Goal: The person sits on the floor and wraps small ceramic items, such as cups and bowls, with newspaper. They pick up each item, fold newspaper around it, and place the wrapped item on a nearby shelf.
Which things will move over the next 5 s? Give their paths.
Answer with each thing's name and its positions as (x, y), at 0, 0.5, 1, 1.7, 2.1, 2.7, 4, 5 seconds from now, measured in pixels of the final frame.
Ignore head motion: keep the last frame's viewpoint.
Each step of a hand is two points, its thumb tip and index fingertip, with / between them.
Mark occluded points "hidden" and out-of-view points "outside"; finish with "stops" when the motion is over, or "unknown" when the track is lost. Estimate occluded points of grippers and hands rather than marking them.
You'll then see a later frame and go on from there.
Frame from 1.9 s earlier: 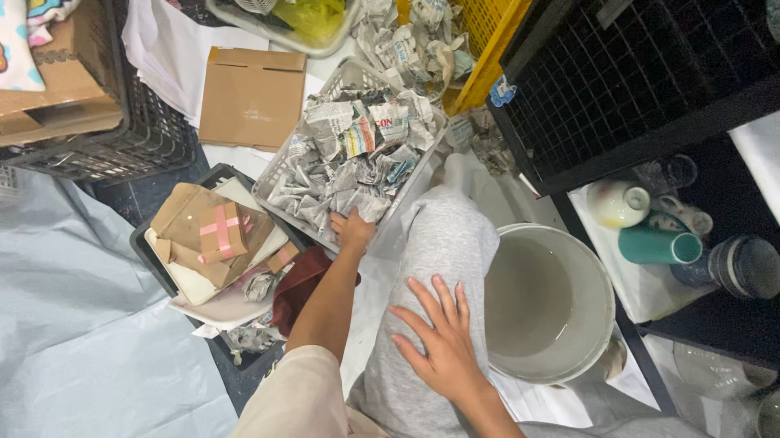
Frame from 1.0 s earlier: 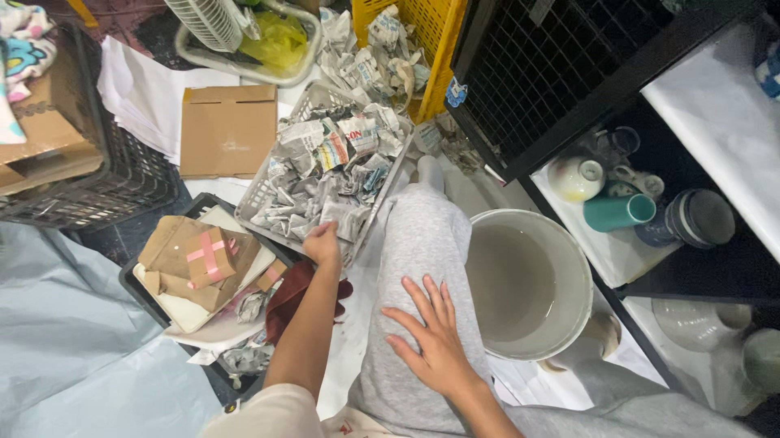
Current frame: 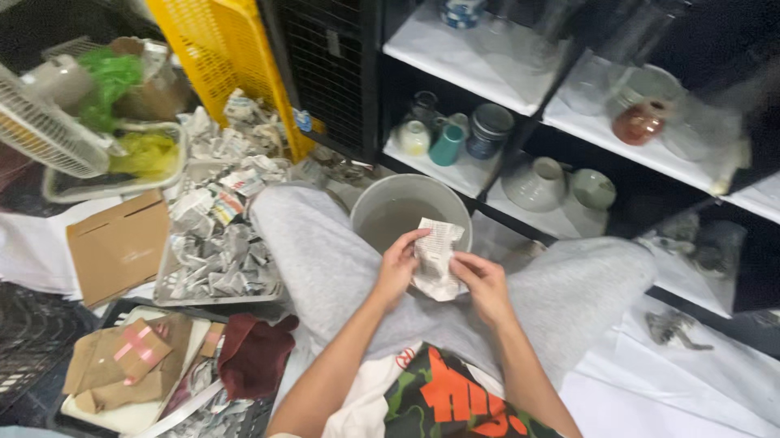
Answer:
newspaper sheet: (438, 258) (429, 251) (417, 237) (421, 249) (407, 254) (400, 257) (343, 283) (340, 282)
small brown ceramic vase: (639, 123) (639, 123) (639, 123) (639, 123) (634, 122) (641, 113) (360, 284) (357, 282)
left hand: (420, 261)/(427, 228) (409, 265)/(410, 238) (408, 257)/(409, 244) (385, 261)/(393, 250) (403, 274)/(405, 252) (398, 274)/(398, 265) (314, 294)/(323, 289) (315, 295)/(327, 288)
right hand: (455, 266)/(452, 256) (463, 259)/(470, 243) (448, 273)/(467, 234) (471, 242)/(476, 228) (615, 122)/(663, 106) (634, 110)/(659, 106) (367, 279)/(364, 271) (365, 287)/(369, 268)

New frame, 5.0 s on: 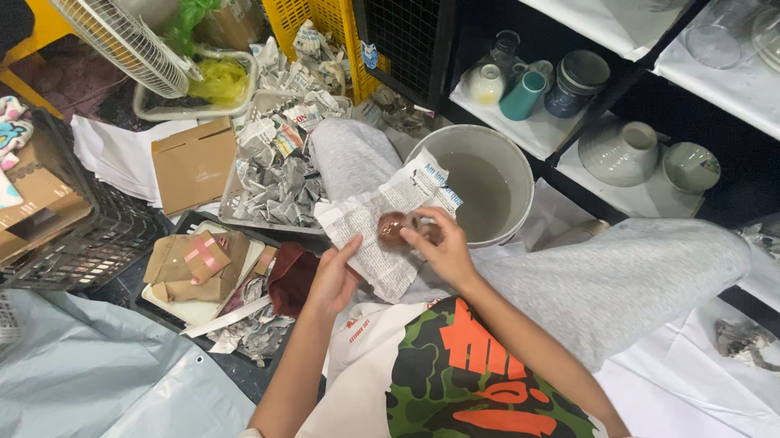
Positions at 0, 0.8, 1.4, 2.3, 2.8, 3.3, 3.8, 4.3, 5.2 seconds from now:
newspaper sheet: (381, 227) (386, 220) (378, 226) (370, 244) (373, 250) (386, 252) (391, 258) (394, 264) (403, 253)
left hand: (356, 236)/(368, 232) (392, 270)/(380, 242) (386, 261)/(378, 243) (370, 249)/(363, 233) (374, 251)/(366, 236) (348, 246)/(378, 236) (383, 258)/(383, 218) (382, 239)/(389, 238) (392, 227)/(405, 229)
right hand: (407, 234)/(413, 216) (402, 234)/(399, 232) (396, 249)/(390, 234) (403, 277)/(396, 265) (416, 270)/(410, 258) (400, 282)/(403, 229) (408, 277)/(403, 237) (405, 259)/(397, 250) (405, 272)/(409, 242)

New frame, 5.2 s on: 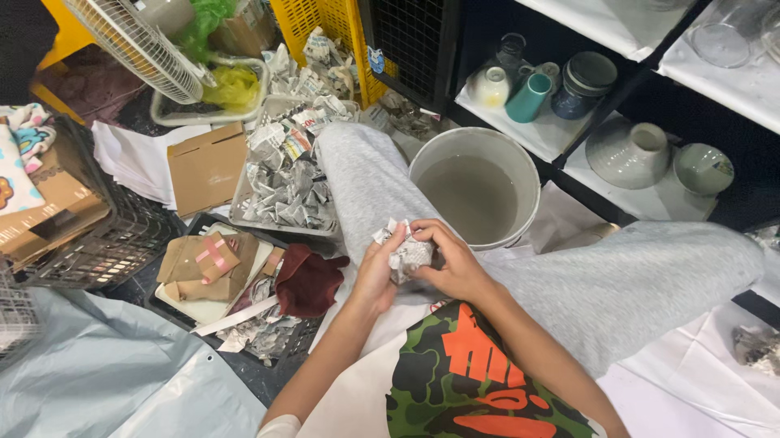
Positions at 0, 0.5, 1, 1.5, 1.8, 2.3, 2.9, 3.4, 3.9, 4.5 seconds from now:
newspaper sheet: (408, 252) (416, 245) (435, 254) (430, 238) (415, 227) (422, 245) (430, 262) (421, 253) (447, 231) (465, 228)
left hand: (398, 226)/(411, 229) (433, 250)/(425, 227) (469, 278)/(446, 221) (458, 242)/(444, 215) (439, 244)/(419, 192) (439, 277)/(430, 203) (440, 294)/(434, 230) (443, 281)/(413, 207) (433, 229)/(432, 198) (435, 253)/(413, 195)
right hand: (410, 271)/(415, 241) (430, 232)/(425, 231) (441, 227)/(431, 219) (447, 221)/(434, 213) (434, 258)/(438, 227) (412, 289)/(417, 256) (444, 255)/(439, 236) (442, 278)/(438, 218) (451, 252)/(457, 202) (480, 247)/(474, 196)

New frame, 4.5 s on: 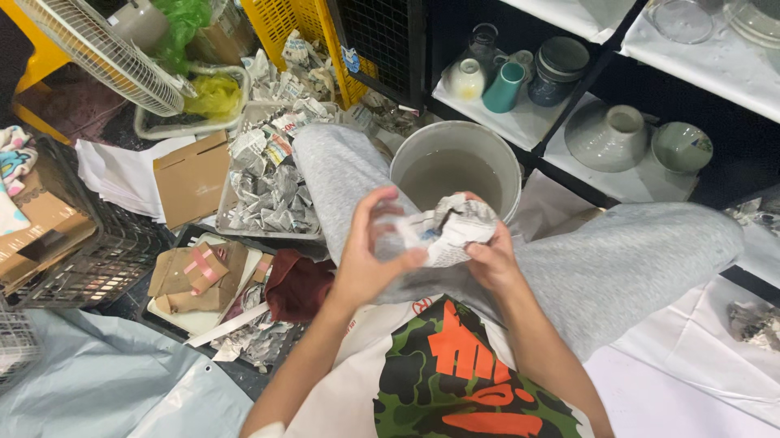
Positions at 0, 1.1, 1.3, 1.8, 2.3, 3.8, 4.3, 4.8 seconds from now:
newspaper sheet: (453, 229) (455, 228) (448, 218) (428, 219) (466, 251) (731, 220) outside hidden
left hand: (422, 257)/(397, 199) (422, 237)/(418, 226) (427, 240)/(425, 214) (450, 249)/(425, 193) (474, 285)/(465, 220) (733, 241)/(735, 214) (709, 222)/(714, 181) (605, 212)/(619, 201)
right hand: (469, 248)/(463, 196) (450, 260)/(453, 199) (435, 248)/(455, 191) (440, 261)/(443, 198) (475, 259)/(466, 243) (705, 236)/(777, 221) (761, 178)/outside (699, 160)/(728, 146)

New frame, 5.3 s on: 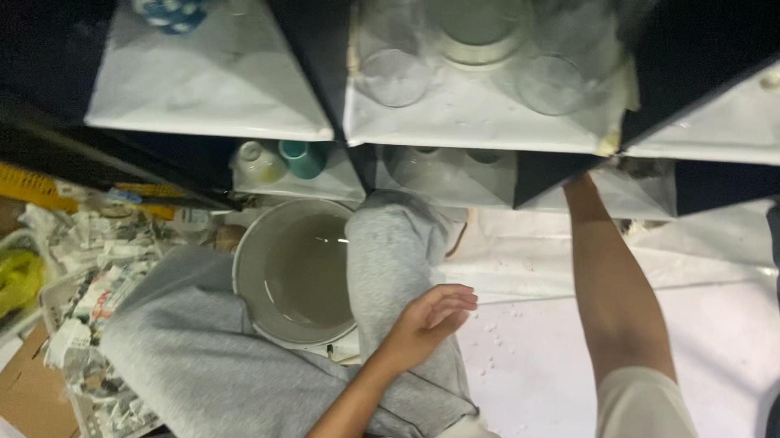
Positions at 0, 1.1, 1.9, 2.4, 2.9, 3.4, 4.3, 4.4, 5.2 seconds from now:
newspaper sheet with blue headline: hidden (186, 406) outside (341, 401) (322, 359) (315, 392) (320, 376) (326, 368) (313, 358)
left hand: (464, 320)/(471, 296) (199, 402)/(183, 399) outside (294, 433)/(296, 392) (307, 366)/(303, 368) (300, 377)/(275, 370) (295, 391)/(282, 364) (284, 391)/(263, 361) (272, 408)/(265, 403)
right hand: (549, 129)/(567, 105) outside outside (357, 390)/(357, 344) (349, 377)/(343, 344) (349, 404)/(347, 389) (343, 383)/(342, 361) (364, 361)/(365, 342) (386, 334)/(382, 340)

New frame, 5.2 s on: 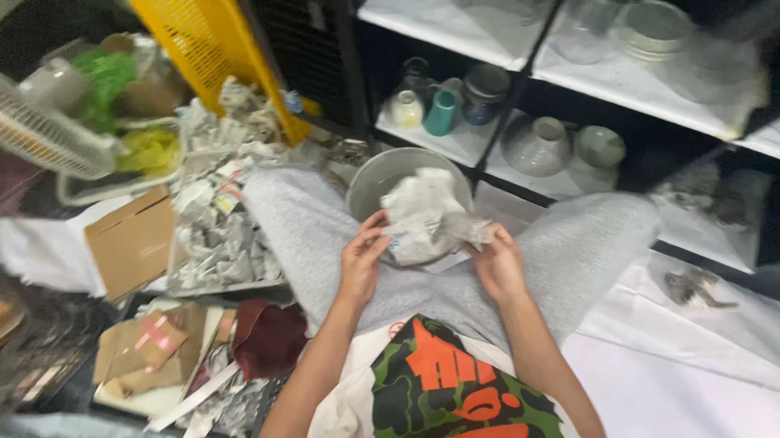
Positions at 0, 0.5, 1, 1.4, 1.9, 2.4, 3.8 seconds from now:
newspaper sheet with blue headline: (429, 219) (436, 217) (420, 244) (422, 257) (366, 198) (397, 204) (349, 238)
left hand: (385, 241)/(383, 233) (402, 291)/(405, 282) (370, 260)/(395, 252) (374, 241)/(396, 236) (361, 223)/(359, 211) (395, 217)/(398, 201) (332, 255)/(311, 243)
right hand: (486, 228)/(482, 230) (497, 231)/(498, 241) (473, 241)/(454, 228) (467, 252)/(479, 265) (474, 234)/(478, 247) (417, 234)/(413, 210) unknown

